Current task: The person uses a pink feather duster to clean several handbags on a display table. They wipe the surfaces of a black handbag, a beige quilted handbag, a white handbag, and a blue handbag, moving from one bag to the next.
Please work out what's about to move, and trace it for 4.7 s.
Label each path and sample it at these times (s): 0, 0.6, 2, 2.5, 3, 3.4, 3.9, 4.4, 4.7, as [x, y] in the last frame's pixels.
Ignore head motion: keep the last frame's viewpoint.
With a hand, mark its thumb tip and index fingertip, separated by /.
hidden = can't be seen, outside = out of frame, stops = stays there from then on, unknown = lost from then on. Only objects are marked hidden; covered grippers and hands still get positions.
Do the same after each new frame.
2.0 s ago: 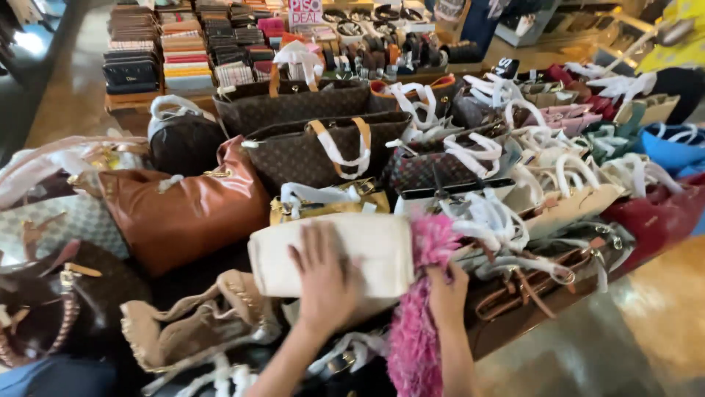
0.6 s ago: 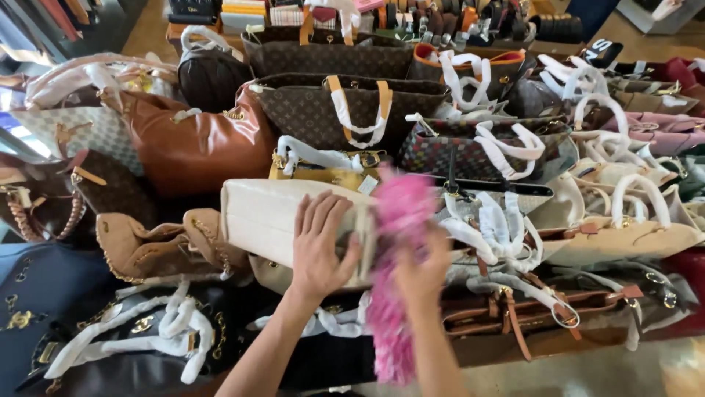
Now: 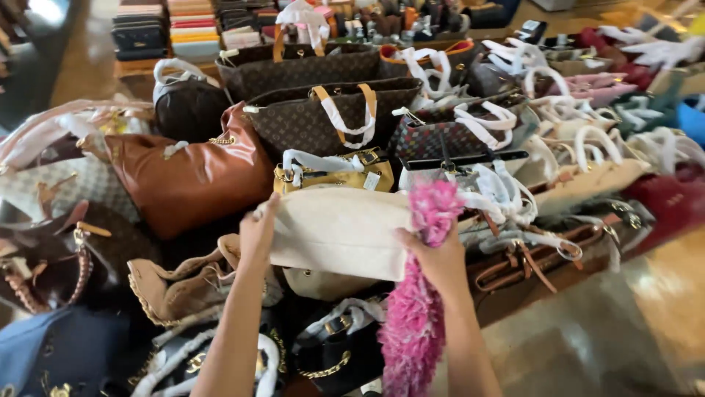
pink feather duster: [419, 289] [412, 319] [466, 207] [461, 276] [371, 301] [473, 244] [481, 219] [453, 199] [461, 283]
white leather handbag: [337, 234] [328, 217] [380, 272] [368, 245] [325, 219] [350, 258] [390, 251] [396, 257] [406, 231]
left hand: [279, 197]/[274, 219] [331, 203]/[341, 182] [378, 265]/[383, 246] [364, 258]/[354, 233] [310, 269]/[292, 228] [360, 276]/[369, 227] [416, 263]/[405, 242] [363, 246]/[346, 234] [339, 232]/[333, 228]
right hand: [385, 228]/[428, 205] [416, 283]/[436, 262] [381, 198]/[384, 178] [396, 235]/[404, 213] [305, 284]/[319, 257] [399, 176]/[418, 180] [389, 209]/[397, 206] [368, 201]/[367, 199] [363, 276]/[364, 262]

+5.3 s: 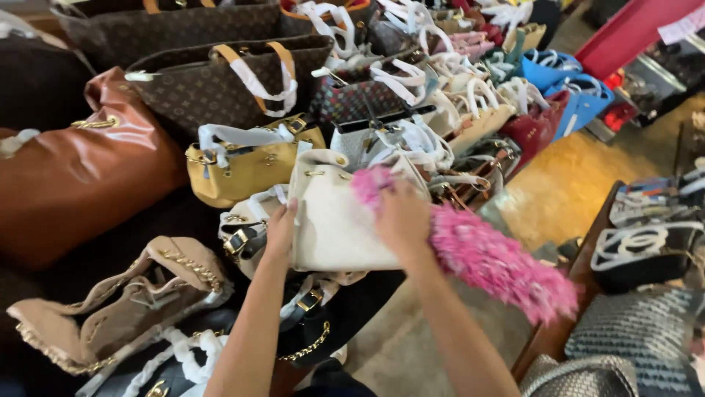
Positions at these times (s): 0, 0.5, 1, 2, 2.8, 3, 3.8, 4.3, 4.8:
pink feather duster: [463, 239] [395, 211] [460, 276] [268, 226] [218, 281] [209, 283] outside outside outside
white leather handbag: [350, 215] [353, 215] [363, 218] [101, 180] [94, 248] [90, 248] [100, 217] stops
blue handbag with gold chain: outside outside outside outside outside outside outside outside [62, 387]
left hand: [297, 197]/[291, 205] [275, 193]/[291, 200] [304, 208]/[296, 211] outside [3, 270]/outside outside outside outside outside
right hand: [380, 207]/[386, 199] [313, 196]/[316, 191] [435, 225]/[460, 207] [241, 122]/[236, 122] [169, 220]/[174, 222] [144, 231]/[178, 231] outside outside outside

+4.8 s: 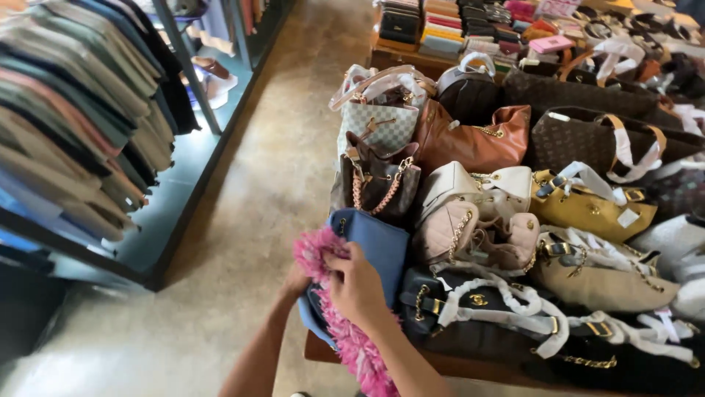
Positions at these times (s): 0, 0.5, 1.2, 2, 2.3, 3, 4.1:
pink feather duster: [347, 325] [346, 289] [335, 312] [369, 367] [350, 346] [350, 316] [348, 386]
blue handbag with gold chain: [361, 270] [337, 293] [362, 300] [353, 290] [362, 280] [393, 310] [392, 326]
left hand: [317, 264]/[311, 268] [305, 256]/[304, 260] [331, 271]/[328, 260] [347, 246]/[367, 241] [371, 228]/[390, 237] [420, 253]/[437, 243] [404, 240]/[417, 246]
right hand: [332, 275]/[323, 263] [314, 254]/[330, 225] [315, 293]/[346, 266] [403, 330]/[420, 333] [363, 316]/[388, 317] [384, 282]/[392, 318] [403, 350]/[409, 353]

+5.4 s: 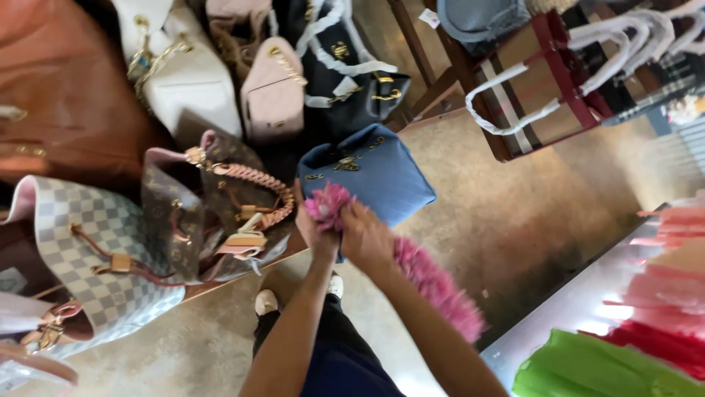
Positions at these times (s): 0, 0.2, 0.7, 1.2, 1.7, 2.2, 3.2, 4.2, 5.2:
pink feather duster: [399, 256] [398, 219] [400, 236] [433, 183] [419, 234] [414, 231] [374, 247] [400, 231] [499, 226]
blue handbag with gold chain: [369, 182] [362, 187] [355, 182] [349, 187] [363, 190] [369, 184] [395, 189] [388, 185] [413, 178]
left hand: [311, 203]/[297, 181] [314, 209]/[303, 187] [318, 218]/[311, 183] [315, 206]/[330, 181] [319, 206]/[337, 186] [322, 197]/[339, 180] [335, 207]/[328, 197] [318, 188]/[317, 189] [458, 201]/[478, 142]
right hand: [345, 223]/[341, 210] [324, 194]/[328, 185] [343, 216]/[346, 209] [383, 152]/[386, 140] [393, 213]/[394, 199] [416, 221]/[438, 213] [361, 218]/[367, 201] [392, 207]/[396, 199] [508, 177]/[493, 175]

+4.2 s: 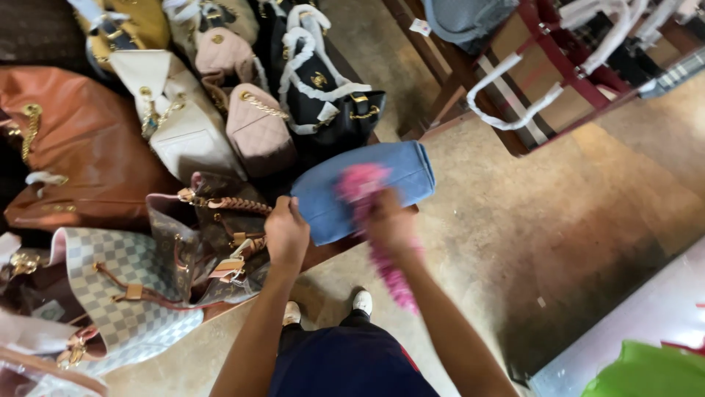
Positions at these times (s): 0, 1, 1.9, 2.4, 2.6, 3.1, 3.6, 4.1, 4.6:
pink feather duster: [378, 234] [479, 219] [456, 174] [400, 231] [446, 214] [467, 230] [436, 250] [423, 269] [447, 261]
blue handbag with gold chain: [361, 190] [383, 181] [383, 191] [373, 204] [373, 197] [378, 203] [377, 204] [375, 192] [396, 192]
left hand: [292, 201]/[293, 203] [439, 197]/[446, 136] [386, 245]/[342, 199] [375, 248]/[344, 198] [360, 245]/[342, 195] [369, 252]/[347, 200] [377, 247]/[342, 194] [361, 226]/[299, 174] [389, 231]/[360, 168]
right hand: [367, 210]/[370, 202] [484, 167]/[469, 166] [428, 132]/[428, 140] [384, 196]/[386, 188] [471, 158]/[465, 157] [423, 176]/[431, 177] [413, 201]/[418, 196] [349, 240]/[351, 231] [431, 247]/[436, 250]

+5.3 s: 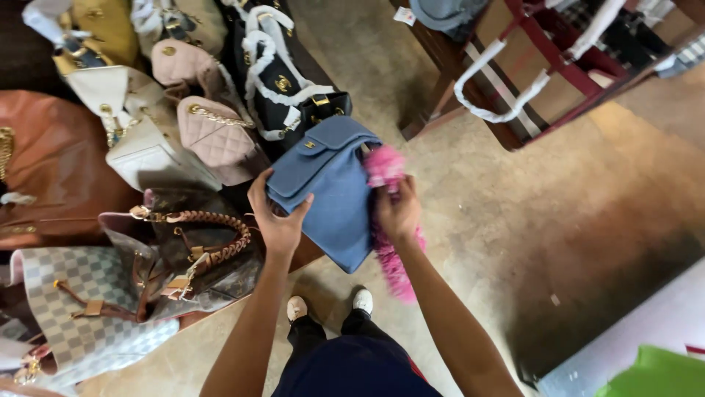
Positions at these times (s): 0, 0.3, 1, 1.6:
pink feather duster: [390, 223] [379, 235] [387, 245] [372, 224]
blue handbag with gold chain: [328, 190] [327, 189] [329, 184] [297, 186]
left hand: [312, 194]/[269, 170] [305, 186]/[264, 166] [289, 238]/[268, 173] [255, 230]/[209, 198]
right hand: [381, 188]/[386, 183] [366, 231]/[375, 224] [401, 217]/[401, 216] [378, 208]/[379, 198]

